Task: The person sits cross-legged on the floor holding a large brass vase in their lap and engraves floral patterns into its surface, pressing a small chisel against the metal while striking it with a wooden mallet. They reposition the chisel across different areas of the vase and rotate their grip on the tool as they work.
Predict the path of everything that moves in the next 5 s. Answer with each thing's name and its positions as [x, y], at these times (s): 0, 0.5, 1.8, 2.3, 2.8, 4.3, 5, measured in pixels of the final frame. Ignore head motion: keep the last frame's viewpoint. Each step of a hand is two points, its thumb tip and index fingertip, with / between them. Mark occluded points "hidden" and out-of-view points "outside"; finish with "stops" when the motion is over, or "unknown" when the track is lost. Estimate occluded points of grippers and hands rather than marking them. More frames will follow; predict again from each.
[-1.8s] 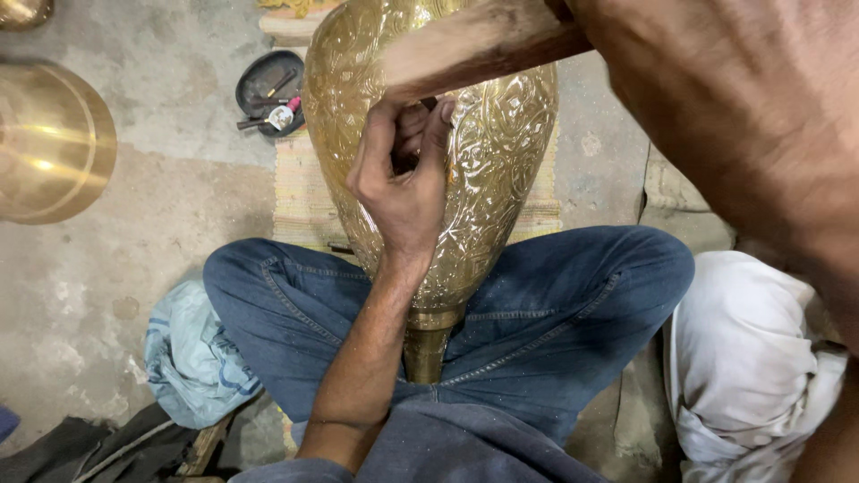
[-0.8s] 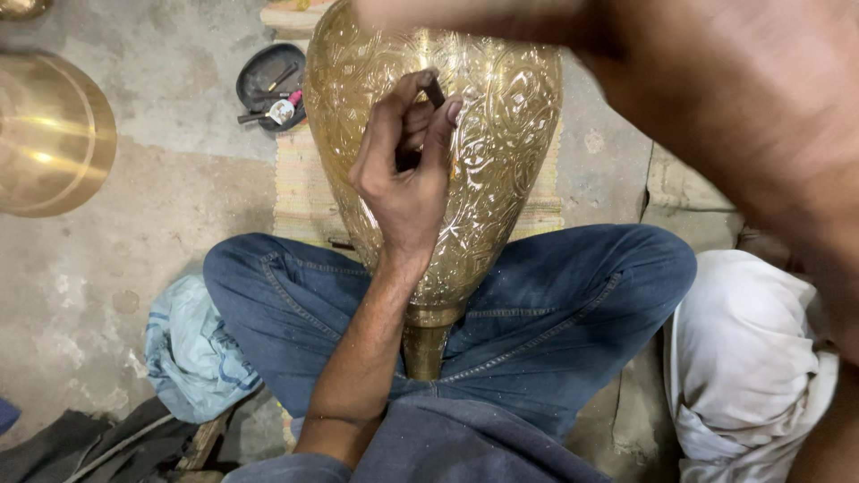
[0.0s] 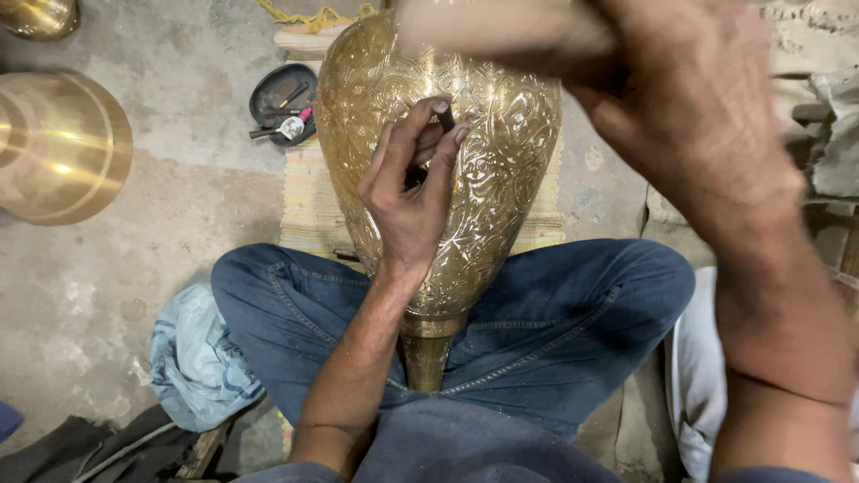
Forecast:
large engraved brass vase: [456, 164] [456, 164] [456, 164] [456, 164] [444, 161] [436, 162] [443, 155]
small metal chisel: [447, 121] [387, 65] [472, 66] [337, 68] [330, 104] [276, 124] hidden
flat wooden mallet: [523, 32] outside [598, 29] [585, 12] [535, 37] [586, 94] [594, 117]
left hand: [453, 135]/[439, 107] [398, 79]/[376, 41] [469, 92]/[475, 46] [352, 73]/[327, 37] [339, 105]/[317, 80] [279, 131]/[272, 108] [363, 154]/[364, 147]
right hand: [578, 58]/[591, 20] [617, 33]/outside [589, 62]/[612, 10] [556, 41]/outside [519, 102]/[530, 46] [565, 100]/[567, 70] [594, 93]/[586, 73]

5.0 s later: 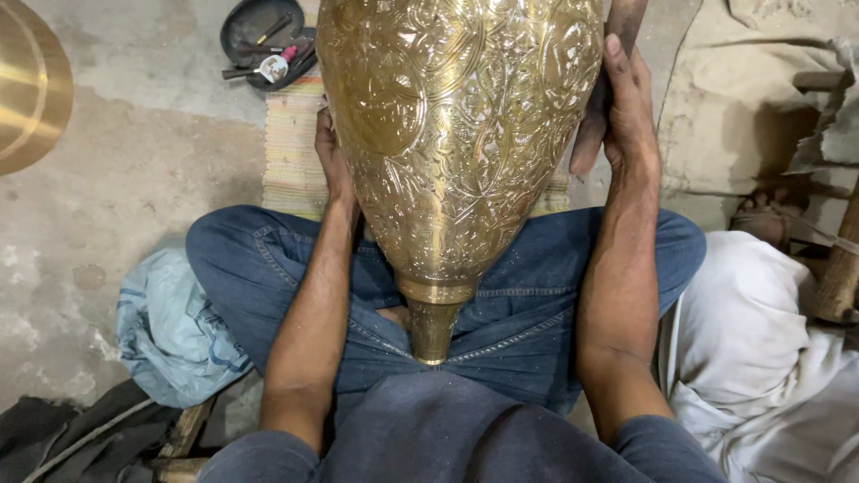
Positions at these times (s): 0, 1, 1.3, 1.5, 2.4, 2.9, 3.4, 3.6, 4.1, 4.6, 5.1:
large engraved brass vase: [454, 107] [438, 125] [436, 121] [441, 113] [439, 113] [447, 103] [456, 115] [455, 112] [457, 113] [451, 102] [447, 104]
small metal chisel: hidden hidden hidden hidden hidden [267, 86] outside outside outside [282, 11] [271, 57]
flat wooden mallet: [607, 74] [592, 97] [588, 104] [585, 109] [592, 95] [591, 63] [597, 52] [614, 45] [636, 55] [627, 50] [622, 49]
left hand: [353, 108]/[354, 99] [337, 102]/[356, 95] [335, 105]/[351, 91] [328, 105]/[348, 90] [320, 121]/[335, 107] [277, 91]/[275, 78] outside outside [323, 30]/[320, 8] [294, 18]/[306, 17] [283, 70]/[287, 51]

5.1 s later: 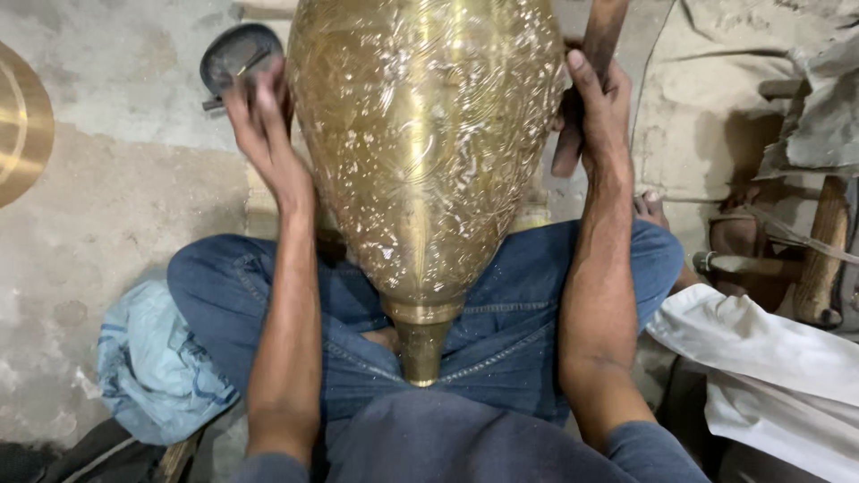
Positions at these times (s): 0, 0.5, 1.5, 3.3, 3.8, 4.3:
large engraved brass vase: [423, 127] [425, 127] [449, 154] stops
small metal chisel: [250, 89] [283, 131] [430, 156] [411, 153] [387, 151] [372, 145]
flat wooden mallet: [591, 67] [569, 98] [610, 57] [494, 103] [548, 84] [592, 69]
left hand: [262, 101]/[265, 81] [291, 130]/[301, 124] [433, 172]/[422, 145] [415, 164]/[400, 143] [397, 161]/[372, 130] [387, 155]/[364, 129]
right hand: [573, 62]/[562, 49] [572, 55]/[553, 50] [558, 56]/[592, 47] [580, 93]/[594, 82] unknown

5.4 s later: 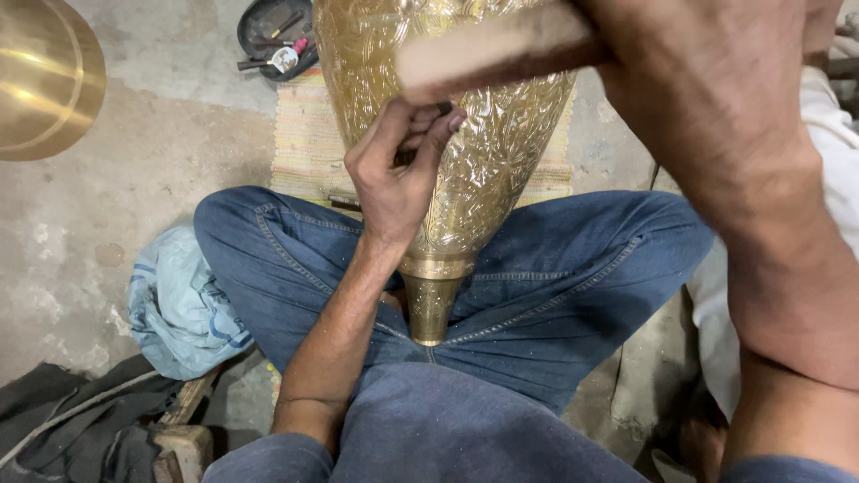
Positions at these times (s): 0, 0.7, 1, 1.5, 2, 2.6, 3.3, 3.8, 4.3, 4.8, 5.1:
flat wooden mallet: [523, 46] [528, 31] [525, 33] [530, 20] [513, 35] [516, 29] [529, 27] [515, 33] [512, 43] [525, 59] [518, 40]
right hand: [615, 53]/[628, 17] [611, 47]/[612, 13] [619, 40]/[617, 7] [608, 40]/[615, 11] [592, 58]/[610, 28] [603, 47]/outside [618, 39]/[631, 11] [594, 44]/[605, 7] [585, 60]/[605, 13] [610, 56]/[603, 14] [596, 55]/[609, 11]

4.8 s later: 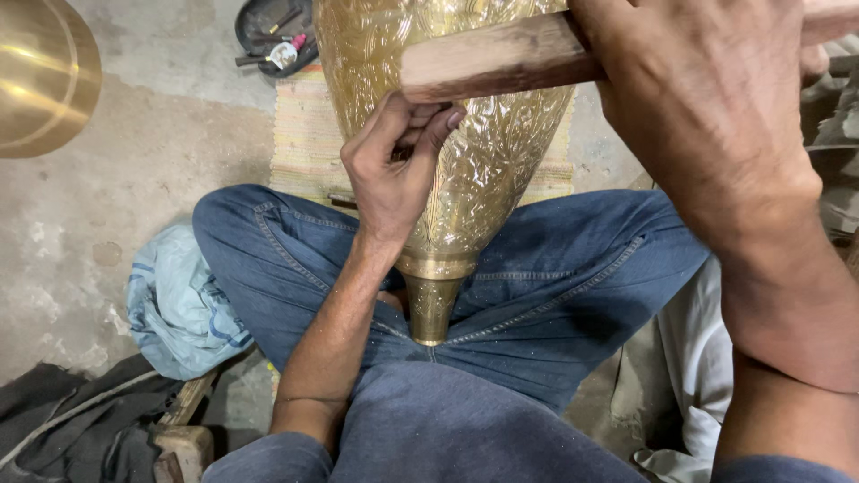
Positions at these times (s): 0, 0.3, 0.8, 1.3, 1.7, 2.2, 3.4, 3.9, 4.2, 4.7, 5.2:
small metal chisel: [446, 106] [444, 94] [448, 94] [447, 93] [449, 96] [447, 89] [447, 94] [444, 89] [447, 100] [436, 91] [446, 96]
flat wooden mallet: [530, 56] [523, 37] [515, 37] [520, 21] [517, 37] [521, 24] [529, 39] [520, 25] [523, 49] [515, 34] [522, 41]
left hand: [448, 113]/[441, 101] [451, 113]/[438, 88] [455, 113]/[441, 81] [453, 110]/[442, 97] [454, 113]/[444, 83] [451, 110]/[442, 77] [453, 110]/[443, 84] [451, 109]/[441, 83] stops
right hand: [617, 54]/[610, 10] [602, 52]/[617, 7] [610, 42]/[630, 14] [593, 51]/[619, 17] [601, 49]/[616, 4] [629, 44]/[647, 23] [620, 42]/[619, 7] [618, 42]/[620, 1] [620, 33]/[611, 4] [620, 56]/[634, 12] [608, 46]/[619, 12]

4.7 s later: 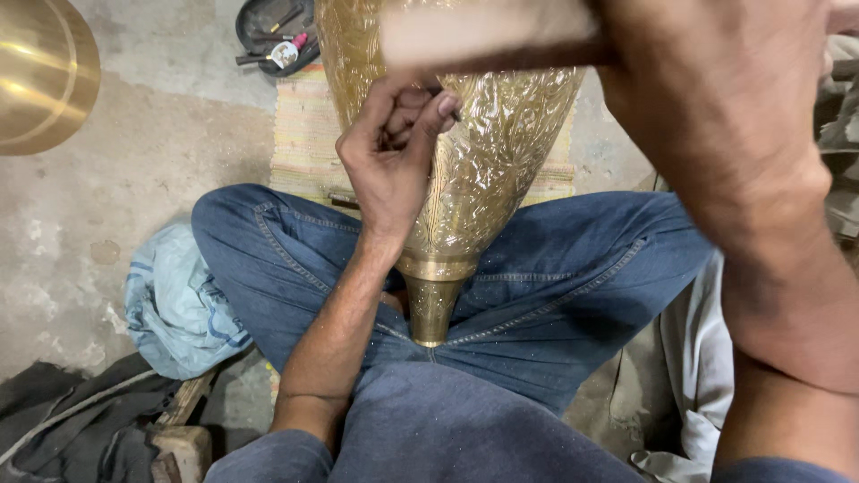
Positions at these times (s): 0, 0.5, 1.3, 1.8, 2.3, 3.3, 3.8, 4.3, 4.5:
large engraved brass vase: [467, 94] [467, 94] [467, 94] [453, 95] [451, 102] [453, 100] [447, 97] [454, 98] [454, 98]
small metal chisel: [438, 91] [447, 96] [253, 22] hidden hidden [310, 84] [311, 72] [313, 53] [459, 97]
flat wooden mallet: [517, 35] [524, 42] [674, 17] outside [642, 7] [623, 12] [626, 25] [665, 50] [635, 65]
left hand: [449, 106]/[435, 83] [455, 104]/[437, 81] [274, 42]/[267, 18] [347, 105]/[348, 95] [372, 109]/[387, 102] [326, 94]/[326, 92] [352, 95]/[347, 95] [338, 77]/[323, 58] [455, 111]/[451, 74]
right hand: [622, 58]/[638, 14] [610, 48]/[622, 13] outside [575, 19]/[554, 30] [621, 0]/[616, 6] [601, 7]/[583, 23] outside/[600, 12] [635, 30]/[650, 49] [597, 77]/[648, 32]

